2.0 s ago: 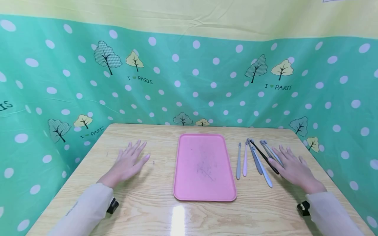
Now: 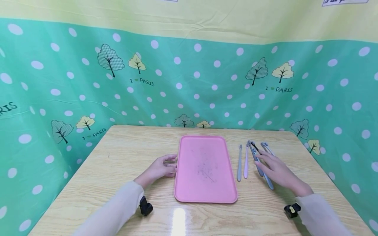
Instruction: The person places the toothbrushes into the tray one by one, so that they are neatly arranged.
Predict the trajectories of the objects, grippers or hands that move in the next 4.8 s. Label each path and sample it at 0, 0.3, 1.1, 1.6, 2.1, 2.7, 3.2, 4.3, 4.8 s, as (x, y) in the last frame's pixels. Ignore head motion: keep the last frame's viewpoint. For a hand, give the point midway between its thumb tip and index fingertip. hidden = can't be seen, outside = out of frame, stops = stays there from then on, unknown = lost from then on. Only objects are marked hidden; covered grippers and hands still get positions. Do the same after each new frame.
light gray-green toothbrush: (240, 163) (240, 163) (240, 163) (240, 163) (239, 162) (237, 162) (236, 161) (216, 161) (201, 165)
right hand: (255, 160) (251, 162) (240, 167) (238, 167) (237, 168) (236, 168) (237, 173) (216, 171) (201, 177)

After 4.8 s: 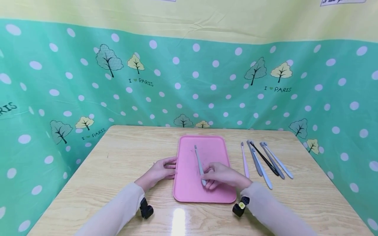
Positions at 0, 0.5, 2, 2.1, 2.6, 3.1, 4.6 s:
light gray-green toothbrush: (200, 165) (189, 166) (181, 163) stops
right hand: (200, 177) (187, 178) (178, 173) (179, 173) (178, 171) (178, 171) (200, 169)

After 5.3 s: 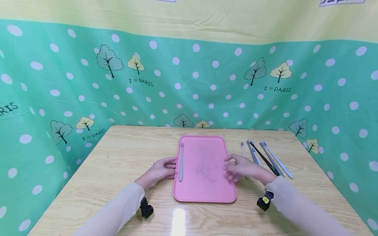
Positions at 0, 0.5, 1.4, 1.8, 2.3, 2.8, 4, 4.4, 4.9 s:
pale pink toothbrush: (243, 155) (243, 155) (245, 161) (243, 161) (241, 162) (240, 162) (227, 157) (218, 159) (206, 161)
right hand: (223, 165) (235, 164) (245, 168) (245, 169) (242, 172) (241, 172) (227, 167) (218, 169) (205, 173)

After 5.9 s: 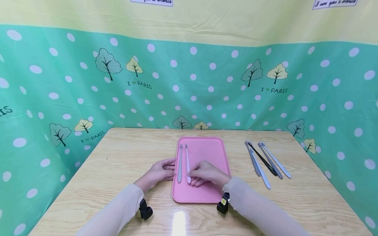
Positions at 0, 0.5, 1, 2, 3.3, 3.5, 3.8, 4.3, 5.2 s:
right hand: (186, 177) (183, 176) (183, 175) (182, 173) (200, 168) (205, 168) (214, 166) (231, 164) (256, 165)

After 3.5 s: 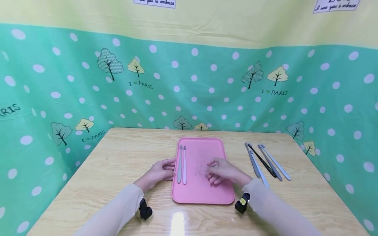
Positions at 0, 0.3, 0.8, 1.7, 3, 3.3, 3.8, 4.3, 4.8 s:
dark gray toothbrush: (253, 161) (253, 161) (253, 161) (253, 161) (250, 160) (248, 160) (244, 160) (242, 158) (236, 157)
right hand: (205, 169) (214, 167) (231, 165) (255, 166) (251, 170) (250, 170) (248, 172) (244, 170) (236, 168)

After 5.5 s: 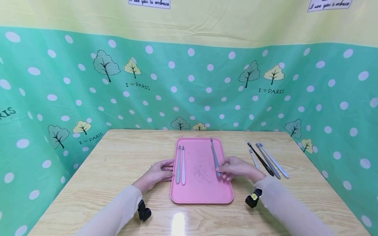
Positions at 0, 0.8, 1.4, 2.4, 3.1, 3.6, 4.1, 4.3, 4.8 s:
dark gray toothbrush: (216, 159) (195, 164) (190, 164) stops
right hand: (217, 171) (194, 178) (189, 178) (188, 175) stops

